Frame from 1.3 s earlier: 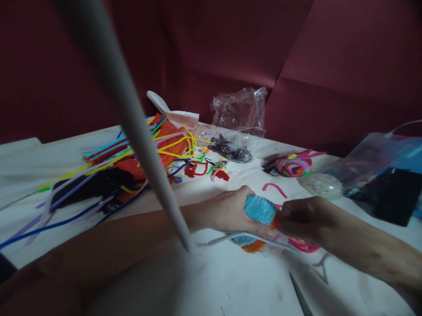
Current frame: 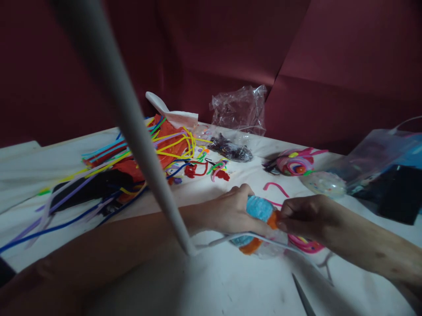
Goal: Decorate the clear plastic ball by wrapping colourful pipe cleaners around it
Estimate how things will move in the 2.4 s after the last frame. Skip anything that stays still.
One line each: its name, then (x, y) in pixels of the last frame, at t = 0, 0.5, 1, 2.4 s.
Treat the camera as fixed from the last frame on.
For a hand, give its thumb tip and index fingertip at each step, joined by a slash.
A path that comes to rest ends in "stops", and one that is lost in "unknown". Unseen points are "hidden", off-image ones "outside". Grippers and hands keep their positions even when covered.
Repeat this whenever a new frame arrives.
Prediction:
left hand: (278, 237)/(256, 205) (273, 233)/(258, 209) (273, 235)/(254, 206) (268, 231)/(259, 207)
right hand: (275, 223)/(289, 236) (273, 226)/(280, 233) (268, 226)/(281, 234) (267, 230)/(279, 223)

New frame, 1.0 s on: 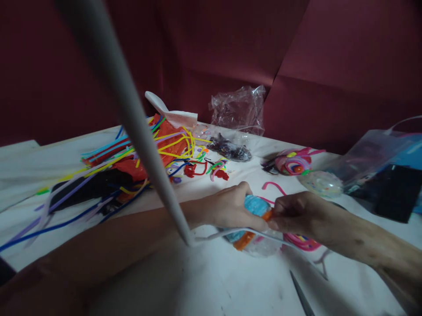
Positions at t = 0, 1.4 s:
right hand: (266, 224)/(278, 232) (264, 228)/(276, 221)

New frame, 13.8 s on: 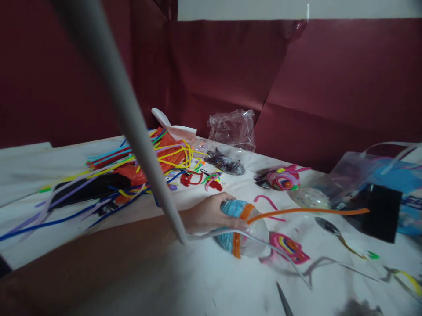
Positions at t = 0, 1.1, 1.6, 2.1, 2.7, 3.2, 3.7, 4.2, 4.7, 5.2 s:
clear plastic ball wrapped in blue and orange: (241, 228) (250, 236) (250, 238) (251, 240) (242, 239) stops
orange pipe cleaner: (293, 211) (259, 225) (260, 229) (261, 233) (244, 235) (247, 224) stops
left hand: (252, 229)/(241, 207) (259, 252)/(249, 213) (259, 254)/(251, 214) (258, 258)/(253, 215) (256, 229)/(249, 216) (252, 235)/(246, 216) (251, 234)/(245, 213) (254, 232)/(248, 217) (255, 239)/(247, 215) (253, 240)/(246, 217)

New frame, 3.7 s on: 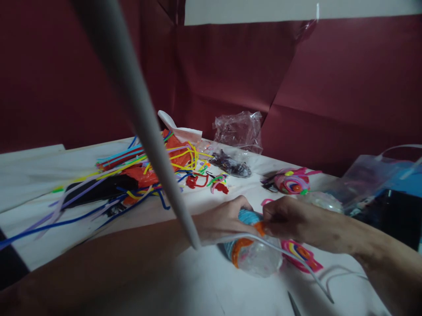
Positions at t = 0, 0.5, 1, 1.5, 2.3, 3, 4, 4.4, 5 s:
clear plastic ball wrapped in blue and orange: (253, 243) (252, 243) (253, 244) (253, 244) (253, 246) (250, 247) (249, 247) (252, 248) (256, 251)
orange pipe cleaner: (260, 228) (261, 228) (260, 230) (258, 228) (263, 229) (257, 230) (256, 230) (264, 235) (264, 236)
left hand: (261, 240)/(254, 217) (266, 237)/(258, 222) (266, 245)/(256, 219) (264, 246)/(255, 222) (267, 240)/(256, 219) (263, 242)/(253, 218) (263, 245)/(252, 218) (264, 250)/(254, 215) (264, 257)/(258, 223)
right hand: (264, 231)/(276, 235) (267, 233)/(277, 238) (270, 232)/(278, 239) (270, 232)/(280, 238) (271, 236)/(280, 243) (272, 236)/(276, 244) (267, 236)/(272, 243) (267, 243)/(282, 246) (263, 241)/(279, 247)

